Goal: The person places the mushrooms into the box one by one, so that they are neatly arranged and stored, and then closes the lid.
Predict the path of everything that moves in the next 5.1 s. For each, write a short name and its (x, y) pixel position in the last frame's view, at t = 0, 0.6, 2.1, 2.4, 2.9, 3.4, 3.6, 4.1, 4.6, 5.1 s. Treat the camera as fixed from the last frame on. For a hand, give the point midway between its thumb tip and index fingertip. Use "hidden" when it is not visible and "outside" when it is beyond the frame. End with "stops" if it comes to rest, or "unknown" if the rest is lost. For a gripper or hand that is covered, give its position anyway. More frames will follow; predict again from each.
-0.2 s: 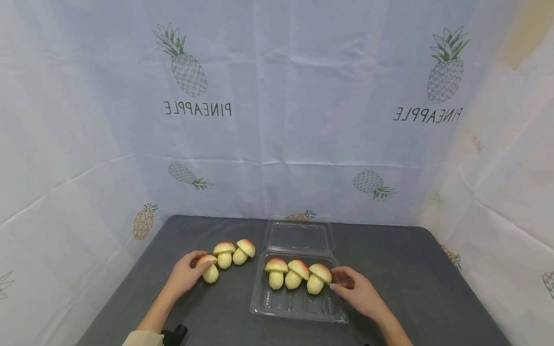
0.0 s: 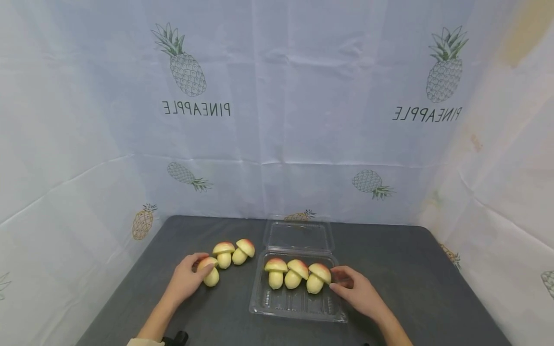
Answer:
yellow toy mushroom with red-tipped cap: (209, 271) (221, 270) (266, 274) (276, 278) (291, 286) (302, 293) (307, 295) (318, 298) (325, 299) (325, 300)
left hand: (208, 262) (223, 262) (272, 268) (284, 272) (298, 281) (310, 291) (315, 292) (327, 298) (331, 300) (320, 294)

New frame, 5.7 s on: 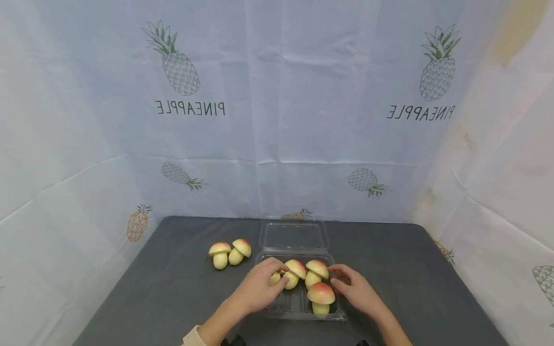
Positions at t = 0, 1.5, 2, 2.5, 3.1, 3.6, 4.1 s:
left hand: (289, 279) (229, 250) (220, 249) (220, 250) (219, 247) (216, 246) (221, 246)

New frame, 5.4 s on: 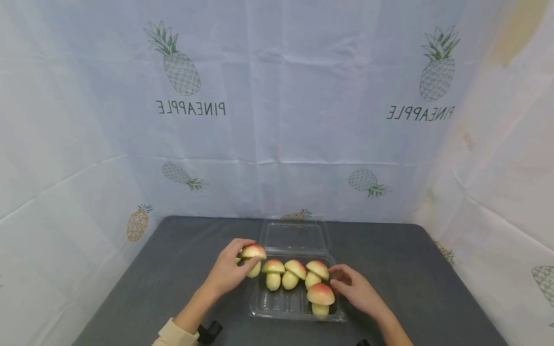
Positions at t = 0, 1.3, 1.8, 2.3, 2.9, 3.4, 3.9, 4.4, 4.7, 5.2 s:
yellow toy mushroom with red-tipped cap: (253, 259) (281, 283) (289, 292) (293, 297) stops
left hand: (257, 254) (288, 278) (296, 288) (299, 298) (295, 290) (279, 280) (263, 269) (249, 255) (244, 249) (244, 245)

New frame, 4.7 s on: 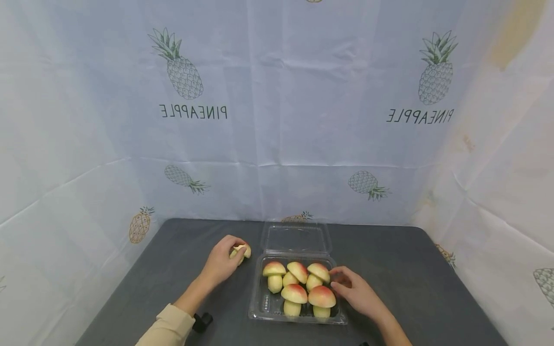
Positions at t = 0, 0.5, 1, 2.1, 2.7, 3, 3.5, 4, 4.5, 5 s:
yellow toy mushroom with red-tipped cap: (241, 252) (241, 252) (240, 254) (240, 265) (248, 267) (255, 271) (265, 280) (269, 291) (269, 295) (272, 299)
left hand: (245, 251) (245, 247) (245, 251) (243, 260) (251, 262) (260, 267) (270, 277) (274, 291) (274, 294) (272, 296)

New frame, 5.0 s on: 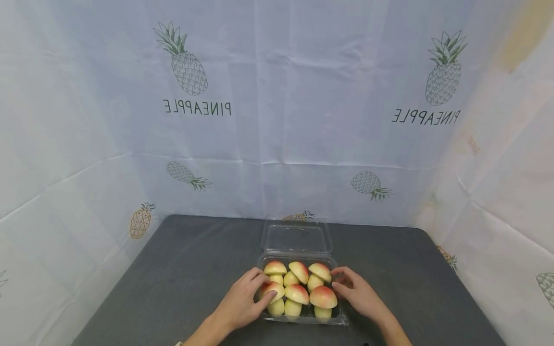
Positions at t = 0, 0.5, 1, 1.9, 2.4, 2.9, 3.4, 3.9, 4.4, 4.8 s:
left hand: (274, 295) (266, 280) (259, 262) (263, 249) (264, 247) (262, 239) (261, 228) (254, 222) (254, 245) (255, 263)
right hand: (332, 282) (332, 282) (339, 272) (334, 251) (332, 253) (335, 245) (339, 232) (346, 230) (346, 249) (344, 269)

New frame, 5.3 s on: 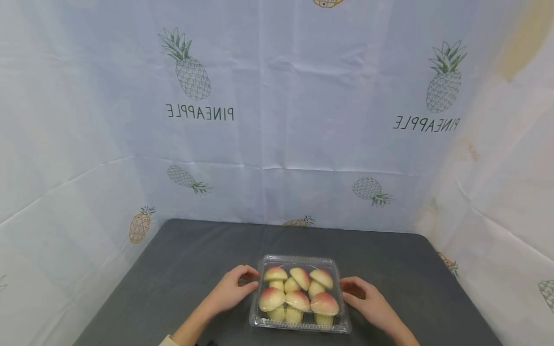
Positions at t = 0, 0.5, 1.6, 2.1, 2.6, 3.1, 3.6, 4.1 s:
yellow toy mushroom with red-tipped cap: (325, 309) (325, 309) (321, 294) (319, 287) stops
yellow toy mushroom with red-tipped cap: (296, 308) (296, 308) (295, 292) (293, 285) stops
yellow toy mushroom with red-tipped cap: (274, 305) (274, 305) (273, 290) (273, 283) stops
clear plastic box with hinged lid: (299, 293) (300, 294) (298, 281) (296, 273) stops

